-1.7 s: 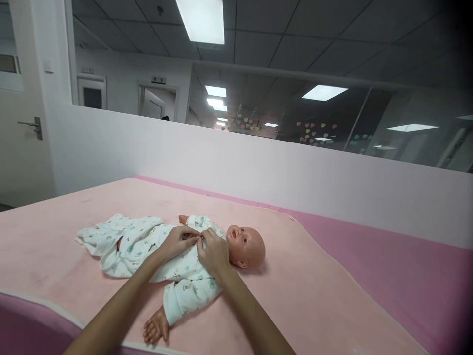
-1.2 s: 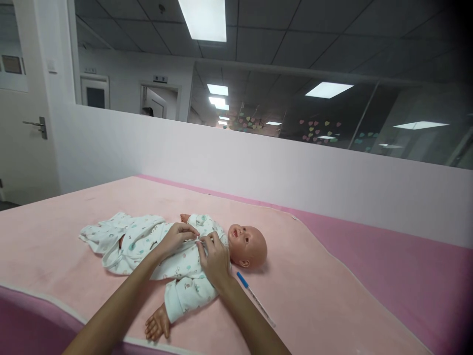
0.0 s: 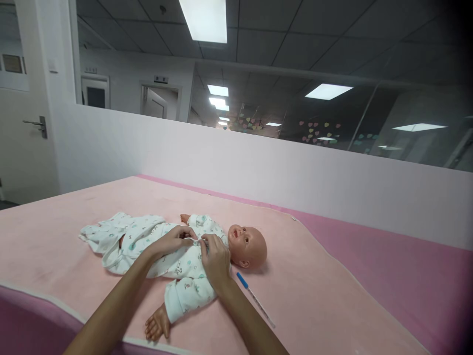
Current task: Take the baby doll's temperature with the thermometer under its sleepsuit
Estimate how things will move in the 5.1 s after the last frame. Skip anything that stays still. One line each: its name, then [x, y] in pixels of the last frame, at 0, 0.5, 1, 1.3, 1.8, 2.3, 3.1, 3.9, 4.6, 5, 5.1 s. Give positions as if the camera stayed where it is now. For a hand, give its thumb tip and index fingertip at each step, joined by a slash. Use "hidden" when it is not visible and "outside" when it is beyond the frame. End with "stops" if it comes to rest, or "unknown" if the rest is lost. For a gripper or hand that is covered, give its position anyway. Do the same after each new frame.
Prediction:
left hand: [195, 242]/[198, 243] [197, 238]/[200, 236] [182, 239]/[185, 239] [181, 237]/[186, 234] [179, 239]/[186, 233] [179, 237]/[185, 223] [178, 247]/[187, 233] [178, 246]/[185, 233] [179, 245]/[182, 232] [180, 239]/[183, 230] [180, 239]/[183, 230]
right hand: [204, 240]/[202, 240] [202, 244]/[196, 242] [195, 245]/[189, 242] [178, 245]/[180, 242] [181, 246]/[181, 245] [183, 249]/[182, 248] [187, 240]/[185, 243] [186, 242]/[185, 244] [187, 241]/[186, 244] [183, 244]/[180, 243] [182, 247]/[177, 247]

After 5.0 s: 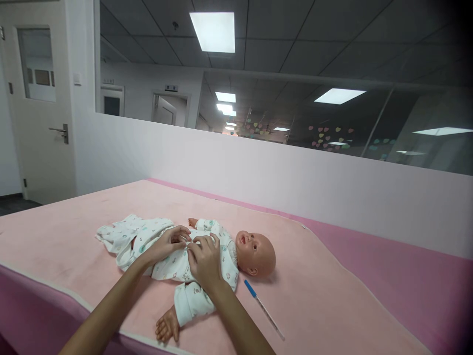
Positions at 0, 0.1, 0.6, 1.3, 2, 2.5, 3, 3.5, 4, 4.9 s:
glass thermometer with blue end: [264, 309] [264, 309] [264, 309] [264, 311] [223, 237] [281, 178] [256, 209] [271, 241] [268, 306] [268, 313]
left hand: [189, 243]/[191, 234] [189, 243]/[191, 234] [187, 240]/[191, 239] [194, 220]/[194, 218] [209, 240]/[217, 236] [195, 221]/[195, 209] [205, 228]/[207, 233] [208, 231]/[210, 237] [227, 247]/[225, 246] [221, 239]/[225, 241]
right hand: [191, 248]/[189, 247] [190, 251]/[186, 251] [190, 252]/[185, 254] [277, 317]/[274, 325] [234, 232]/[227, 240] [265, 178]/[268, 201] [272, 195]/[282, 216] [277, 230]/[293, 251] [277, 304]/[282, 322] [224, 249]/[218, 237]

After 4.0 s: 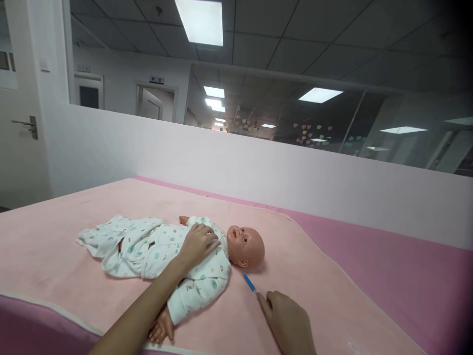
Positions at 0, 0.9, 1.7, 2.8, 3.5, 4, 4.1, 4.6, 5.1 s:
left hand: [218, 242]/[217, 242] [212, 235]/[217, 237] [212, 242]/[214, 240] [196, 241]/[197, 242] [195, 244]/[198, 243] [197, 245]/[198, 245] [197, 246]/[198, 244] [195, 243]/[196, 240] [181, 249]/[184, 245]
right hand: [266, 292]/[270, 308] [215, 245]/[209, 234] [218, 244]/[211, 237] [205, 243]/[203, 246] [207, 243]/[203, 243] [208, 243]/[204, 245] stops

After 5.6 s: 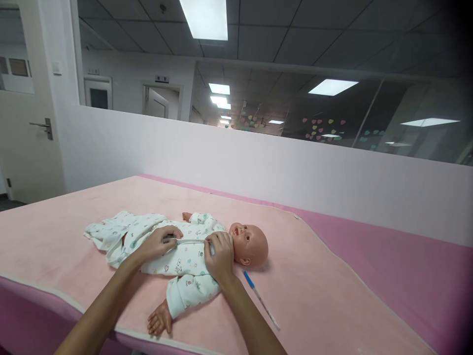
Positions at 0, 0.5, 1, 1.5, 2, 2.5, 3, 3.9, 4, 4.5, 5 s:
glass thermometer with blue end: [261, 300] [261, 300] [261, 300] [261, 300] [261, 300] [261, 300] [261, 300] [228, 249] [216, 241] hidden hidden
left hand: [174, 241]/[180, 240] [174, 238]/[179, 237] [176, 243]/[181, 240] [173, 241]/[179, 240] [180, 242]/[184, 237] [178, 240]/[181, 240] [187, 232]/[189, 232] [205, 218]/[202, 228] [205, 218]/[205, 227] [195, 212]/[201, 207] [201, 223]/[206, 220]
right hand: [208, 241]/[206, 244] [209, 241]/[206, 243] [209, 241]/[206, 242] [209, 240]/[206, 243] [210, 240]/[206, 242] [209, 240]/[207, 243] [211, 247]/[205, 245] [241, 259]/[237, 268] [226, 245]/[222, 252] [217, 239]/[211, 242] [217, 239]/[211, 242]

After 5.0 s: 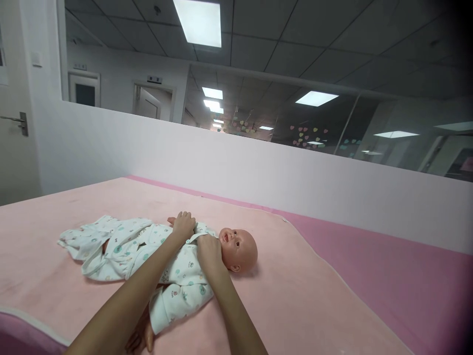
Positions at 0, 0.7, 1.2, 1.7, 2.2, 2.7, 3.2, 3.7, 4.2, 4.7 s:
left hand: [191, 227]/[195, 223] [197, 236]/[200, 224] [200, 237]/[200, 227] [202, 244]/[200, 225] [202, 245]/[200, 225] [202, 244]/[200, 224] [202, 244]/[200, 225] [201, 243]/[200, 225] [199, 250]/[204, 236] [198, 236]/[199, 240]
right hand: [206, 243]/[200, 247] [210, 240]/[206, 239] [246, 221]/[241, 229] [244, 229]/[239, 230] [243, 232]/[238, 227] [244, 231]/[238, 228] [247, 229]/[236, 231] [244, 231]/[236, 233] [244, 232]/[237, 232] [244, 232]/[240, 227]

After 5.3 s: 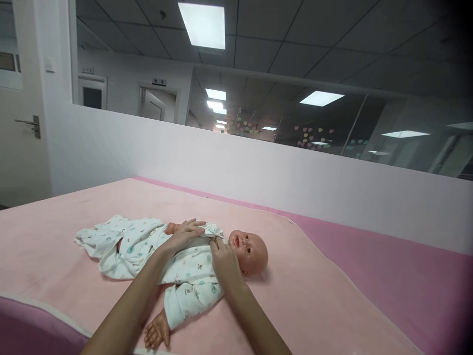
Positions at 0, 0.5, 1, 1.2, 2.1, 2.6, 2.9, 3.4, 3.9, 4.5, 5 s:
left hand: [205, 229]/[208, 234] [209, 236]/[209, 240] [209, 230]/[202, 243] [209, 230]/[202, 242] [203, 232]/[208, 227] [198, 228]/[202, 224] stops
right hand: [219, 249]/[210, 248] [217, 245]/[209, 247] [216, 242]/[213, 247] [219, 241]/[214, 244] [247, 232]/[247, 230] [242, 237]/[240, 232] [244, 236]/[241, 231] [244, 238]/[240, 231] [243, 238]/[239, 230] stops

